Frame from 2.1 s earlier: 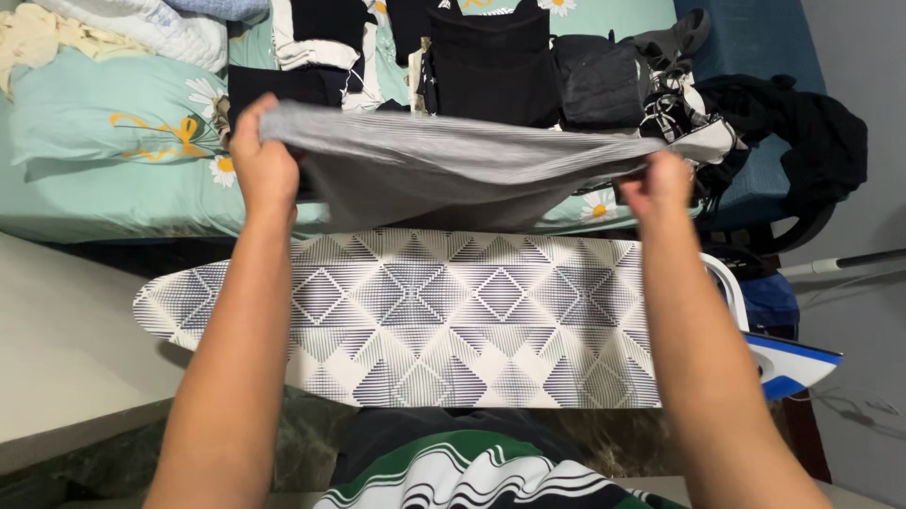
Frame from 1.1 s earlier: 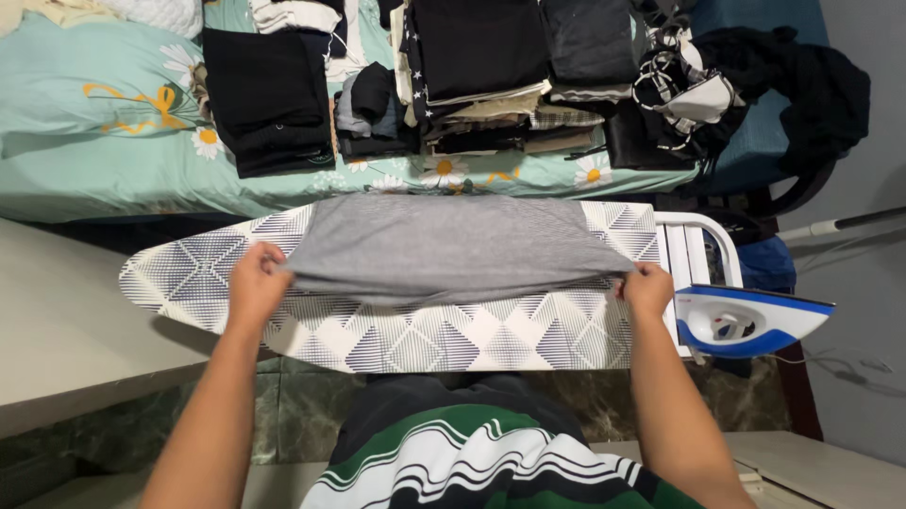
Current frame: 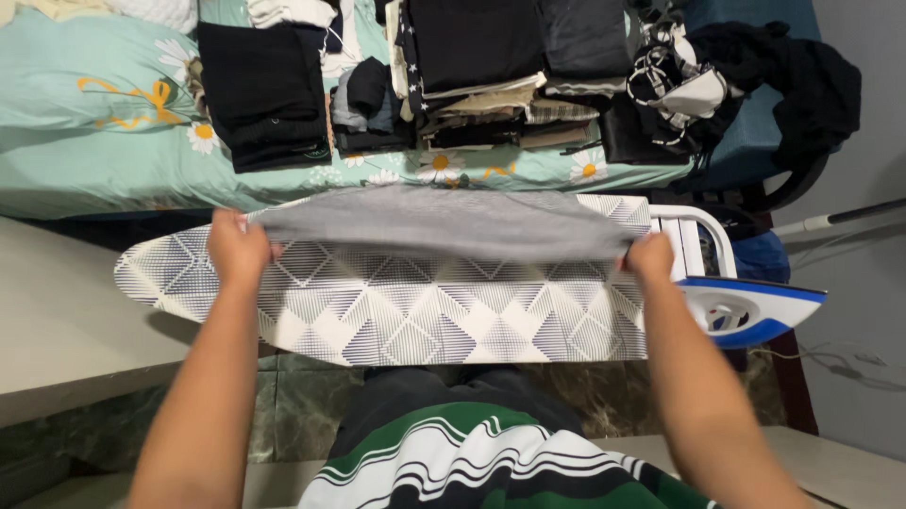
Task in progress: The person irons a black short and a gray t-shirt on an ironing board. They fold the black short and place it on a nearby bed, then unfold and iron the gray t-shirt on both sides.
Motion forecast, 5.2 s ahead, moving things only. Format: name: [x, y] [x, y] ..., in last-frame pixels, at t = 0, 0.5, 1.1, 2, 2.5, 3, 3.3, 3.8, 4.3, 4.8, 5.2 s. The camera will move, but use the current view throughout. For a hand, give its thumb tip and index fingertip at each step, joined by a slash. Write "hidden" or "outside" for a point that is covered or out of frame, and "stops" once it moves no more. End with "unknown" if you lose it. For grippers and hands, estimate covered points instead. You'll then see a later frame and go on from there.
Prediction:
gray t-shirt: [446, 226] [461, 166] [455, 263] [455, 266] [451, 268] [455, 264] [457, 268] [488, 280] [484, 263] [477, 268] [469, 273]
left hand: [252, 226]/[245, 222] [237, 158]/[254, 138] [273, 340]/[283, 310] [344, 357]/[358, 327] [378, 356]/[380, 335] [369, 329]/[360, 305] [460, 248]/[460, 230] [559, 193]/[583, 186] [557, 185]/[560, 186] [555, 181]/[552, 180] [540, 199]/[520, 199]
right hand: [645, 235]/[637, 246] [687, 158]/[682, 159] [644, 310]/[643, 304] [521, 354]/[521, 324] [577, 318]/[593, 304] [617, 313]/[632, 313] [610, 309]/[623, 309] [588, 328]/[606, 328] [594, 330]/[606, 326] [594, 333]/[609, 333] [593, 334]/[607, 335]

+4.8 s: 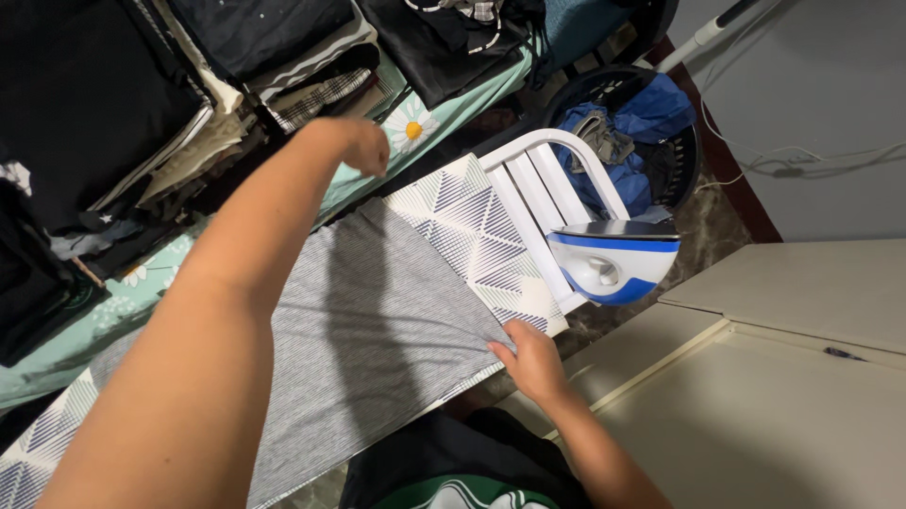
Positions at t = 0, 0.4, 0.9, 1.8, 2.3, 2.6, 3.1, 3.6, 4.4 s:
gray t-shirt: [323, 345] [324, 348] [327, 344] [318, 345] [320, 347] [321, 351] [334, 331] [322, 343] [200, 221]
left hand: [377, 180]/[377, 176] [378, 202]/[358, 211] [374, 161]/[369, 154] [399, 189]/[393, 183] [410, 194]/[403, 189] [394, 198]/[398, 191] [388, 162]/[385, 142] [184, 459]/[143, 481] outside
right hand: [489, 345]/[507, 336] [490, 346]/[507, 336] [493, 343]/[511, 338] [500, 336]/[504, 339] [508, 338]/[514, 344] [513, 343]/[517, 343] [513, 333]/[516, 333] [509, 312]/[512, 301] [526, 3]/[521, 5]

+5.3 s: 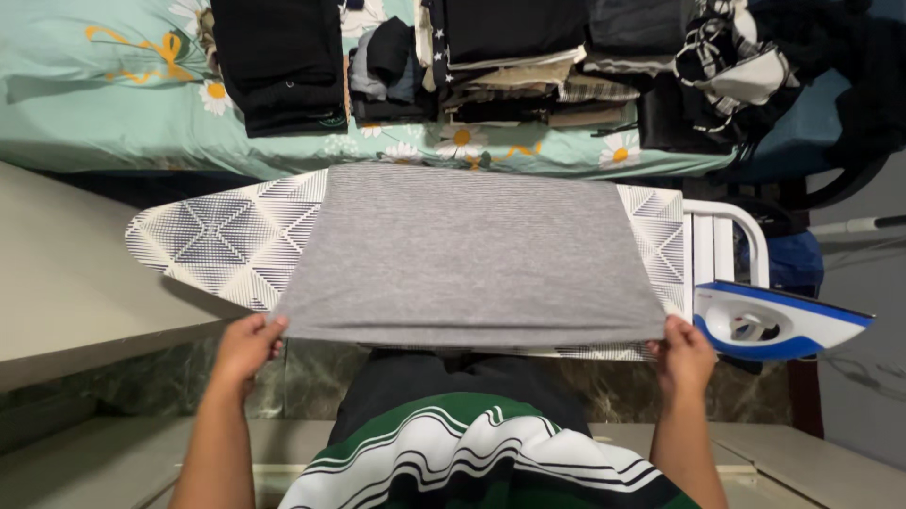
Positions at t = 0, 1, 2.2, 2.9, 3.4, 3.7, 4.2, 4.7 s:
gray t-shirt: [474, 257] [467, 258] [452, 254] stops
blue and white iron: [770, 320] [770, 320] [770, 320] [767, 314] [669, 287] [478, 311] [486, 312] [637, 341]
left hand: [287, 320]/[287, 328] [335, 187]/[317, 192] [462, 296]/[443, 253] [616, 319]/[626, 274] [466, 299]/[447, 256] [325, 307]/[294, 283] [306, 296]/[285, 285] [422, 269]/[414, 238]
right hand: [669, 321]/[670, 318] [627, 207]/[631, 214] [620, 290]/[642, 269] [726, 333]/[752, 335] [676, 314]/[695, 298] [506, 313]/[512, 292] [517, 312]/[528, 297] [662, 331]/[675, 334]

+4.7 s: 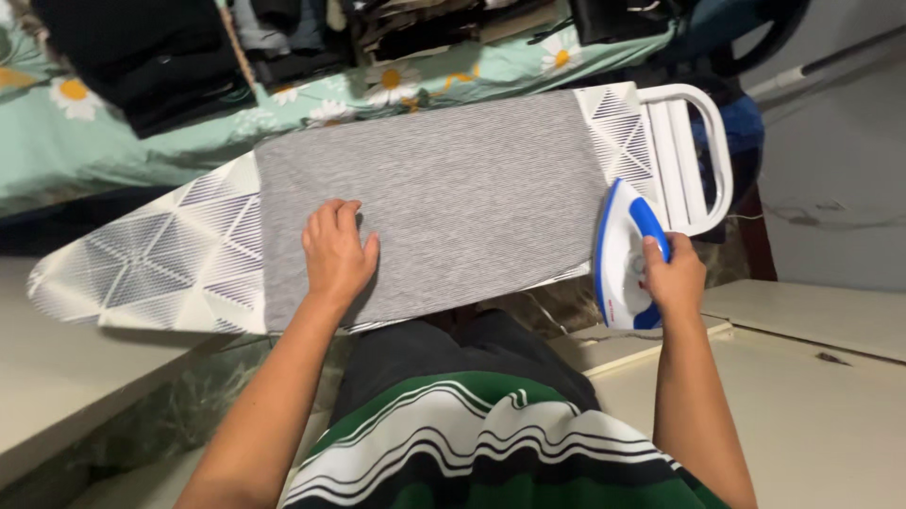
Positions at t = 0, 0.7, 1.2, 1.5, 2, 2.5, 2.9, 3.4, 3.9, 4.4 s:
blue and white iron: [630, 254] [416, 250] [363, 277] [289, 254] [287, 203] [269, 208] [262, 241] [290, 300] [283, 313] [437, 255]
left hand: [375, 238]/[356, 203] [338, 299]/[302, 265] [254, 304]/[233, 299] [253, 302]/[239, 304] [253, 306]/[240, 307] [251, 310]/[239, 311] [249, 314]/[232, 313] [261, 322]/[247, 325] [234, 324]/[202, 323] [363, 273]/[330, 227]
right hand: [648, 237]/[659, 238] [435, 253]/[443, 229] [386, 273]/[396, 248] [312, 234]/[326, 213] [302, 178]/[317, 156] [274, 181]/[288, 156] [275, 223]/[283, 196] [327, 298]/[334, 274] [313, 322]/[316, 293] [450, 248]/[467, 225]

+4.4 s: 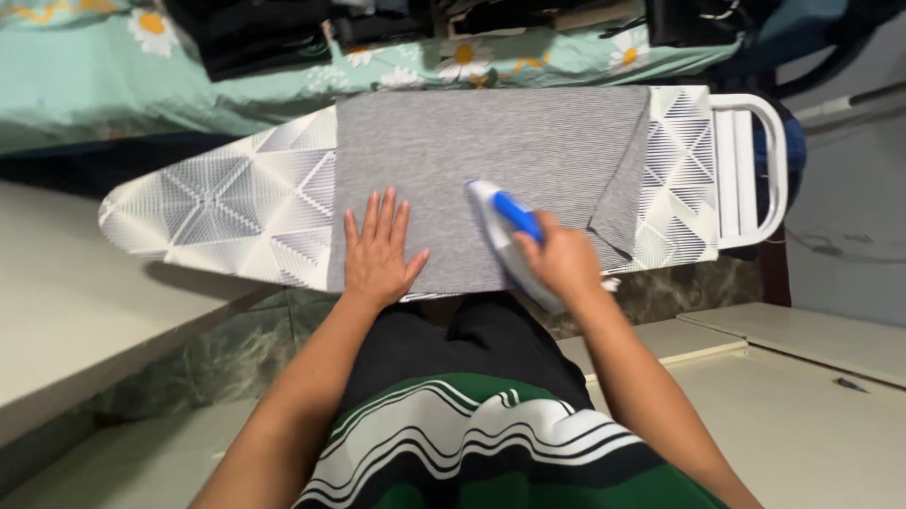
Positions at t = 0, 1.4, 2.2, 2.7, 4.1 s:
blue and white iron: [518, 240] [646, 194] [646, 163] [641, 197] [667, 240]
left hand: [427, 250]/[402, 201] [525, 256]/[512, 197] [550, 275]/[549, 218] [550, 271]/[550, 215] [488, 298]/[472, 230]
right hand: [519, 237]/[537, 216] [652, 179]/[670, 175] [650, 144]/[669, 149] [647, 185]/[667, 184] [670, 242]/[676, 222]

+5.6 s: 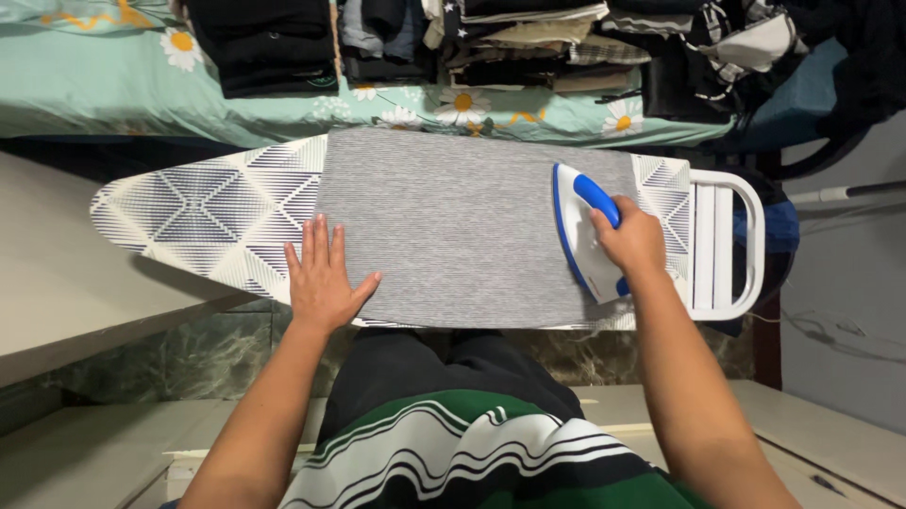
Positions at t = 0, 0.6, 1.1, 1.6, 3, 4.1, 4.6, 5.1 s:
blue and white iron: [589, 229] [502, 215] [639, 239] [459, 224] [442, 253] [399, 259] [425, 292] [421, 295]
left hand: [378, 275]/[334, 223] [369, 274]/[331, 224] [374, 270]/[331, 222] [381, 250]/[338, 210] [298, 286]/[281, 271] [284, 294]/[278, 286] [277, 262]/[274, 271] [336, 251]/[309, 229]
right hand: [588, 212]/[607, 201] [500, 210]/[511, 192] [642, 220]/[661, 216] [460, 225]/[465, 203] [438, 251]/[450, 226] [397, 268]/[407, 244] [424, 305]/[431, 280] [414, 312]/[424, 288]

